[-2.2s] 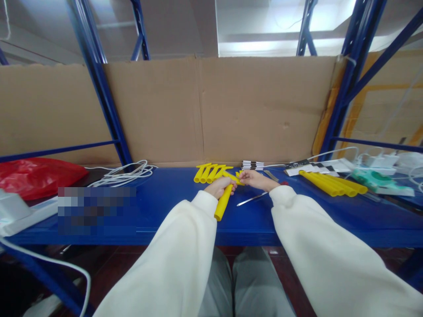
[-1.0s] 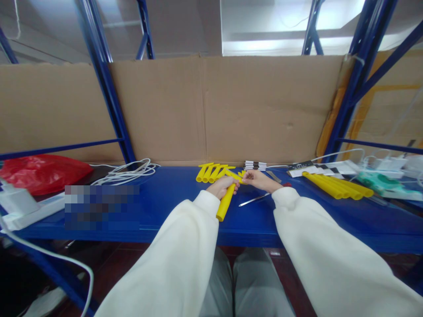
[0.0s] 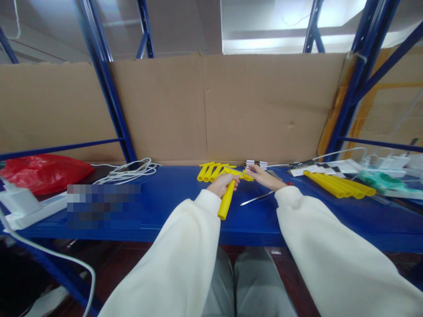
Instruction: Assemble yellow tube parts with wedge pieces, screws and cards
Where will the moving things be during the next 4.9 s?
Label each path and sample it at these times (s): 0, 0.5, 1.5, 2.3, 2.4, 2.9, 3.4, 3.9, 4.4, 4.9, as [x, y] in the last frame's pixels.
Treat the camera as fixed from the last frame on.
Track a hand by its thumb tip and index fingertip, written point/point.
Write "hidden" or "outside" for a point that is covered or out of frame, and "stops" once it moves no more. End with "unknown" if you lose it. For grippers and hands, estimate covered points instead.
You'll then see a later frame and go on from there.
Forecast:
yellow T-shaped tube assembly: [228, 195] [212, 189] [206, 191] [210, 194] stops
red-handled screwdriver: [266, 195] [266, 195] [261, 189] [259, 178] [259, 179] [259, 179] [259, 180] [256, 180] stops
left hand: [239, 177]/[241, 176] [224, 175]/[225, 173] [220, 175]/[219, 173] [225, 178]/[224, 180] [225, 178]/[225, 180] [226, 179]/[225, 180] [226, 180]/[226, 181] [225, 182]/[224, 182] stops
right hand: [244, 170]/[244, 166] [281, 183]/[275, 185] [274, 191]/[274, 189] [270, 180]/[268, 179] [270, 180]/[269, 179] [270, 180]/[269, 179] [270, 180]/[267, 179] [269, 180]/[265, 179] [267, 181]/[266, 181] [267, 183]/[266, 181]

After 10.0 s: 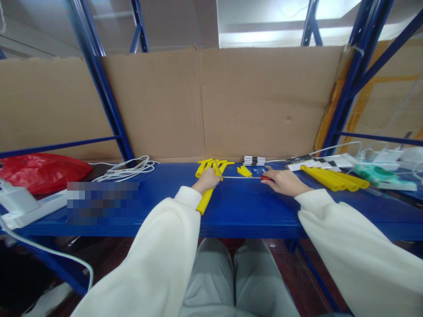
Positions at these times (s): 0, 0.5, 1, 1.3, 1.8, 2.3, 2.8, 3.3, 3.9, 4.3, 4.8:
yellow T-shaped tube assembly: [208, 193] [208, 193] [208, 193] [208, 192] [209, 193] [210, 193] [210, 193] [210, 194] [220, 192] stops
left hand: [219, 178]/[219, 180] [220, 178]/[220, 180] [220, 178]/[220, 180] [220, 177]/[220, 179] [224, 181]/[221, 185] [223, 181]/[222, 185] [221, 182]/[222, 186] [224, 182]/[226, 182] [229, 182]/[229, 175] [228, 179]/[227, 170] [229, 179]/[225, 168]
right hand: [262, 179]/[263, 179] [262, 179]/[263, 179] [265, 181]/[264, 179] [262, 180]/[262, 180] [264, 180]/[264, 180] [263, 182]/[264, 180] [262, 182]/[263, 182] [263, 183]/[264, 184] [265, 183]/[265, 185] [264, 177]/[262, 178] [255, 172]/[254, 172]

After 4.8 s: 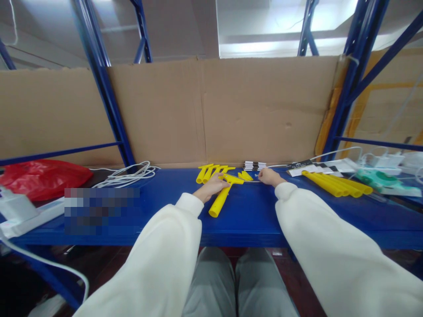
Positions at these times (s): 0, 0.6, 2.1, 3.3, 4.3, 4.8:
yellow T-shaped tube assembly: [222, 196] [223, 198] [217, 200] [218, 199] [225, 184] [221, 186]
left hand: [230, 185]/[227, 173] [232, 188]/[229, 174] [232, 190]/[236, 176] [231, 185]/[238, 181] [234, 171]/[234, 160] [232, 174]/[230, 165]
right hand: [257, 177]/[256, 177] [259, 176]/[257, 177] [237, 184]/[238, 187] [238, 182]/[237, 176] [264, 163]/[261, 165] [266, 175]/[265, 177]

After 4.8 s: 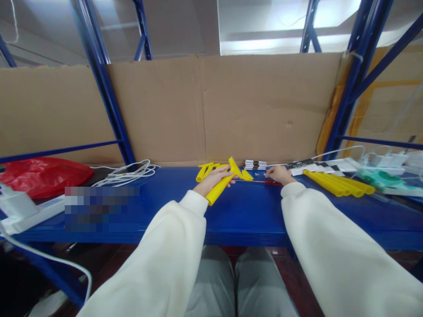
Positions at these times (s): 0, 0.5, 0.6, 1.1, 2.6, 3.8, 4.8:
yellow T-shaped tube assembly: [221, 185] [224, 188] [225, 188] [226, 190] stops
left hand: [232, 173]/[231, 163] [236, 176]/[233, 167] [236, 177]/[233, 167] [240, 179]/[238, 170] [238, 181]/[238, 172] stops
right hand: [267, 174]/[266, 176] [267, 175]/[266, 177] [267, 176]/[266, 177] [267, 176]/[264, 177] [266, 181]/[264, 182] [269, 181]/[266, 183] [259, 173]/[262, 176]

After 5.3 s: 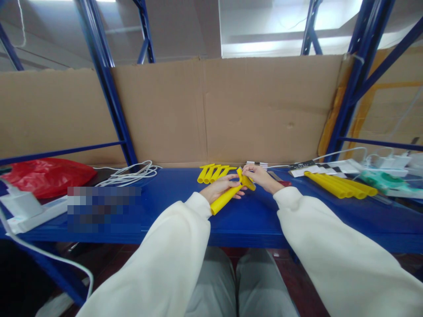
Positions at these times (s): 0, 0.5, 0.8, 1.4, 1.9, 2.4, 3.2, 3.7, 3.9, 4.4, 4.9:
left hand: [242, 183]/[242, 175] [241, 183]/[243, 176] [241, 183]/[244, 176] [239, 185]/[242, 178] [239, 183]/[242, 177] [239, 185]/[241, 179] [240, 181]/[241, 173] [232, 174]/[231, 167] [229, 175]/[227, 167] stops
right hand: [243, 172]/[244, 175] [242, 172]/[243, 175] [243, 173]/[243, 175] [240, 175]/[241, 179] [239, 174]/[242, 176] [239, 176]/[242, 177] [237, 172]/[241, 174] [251, 172]/[250, 171] [263, 176]/[264, 177] [265, 188]/[269, 187] [266, 189]/[271, 187]

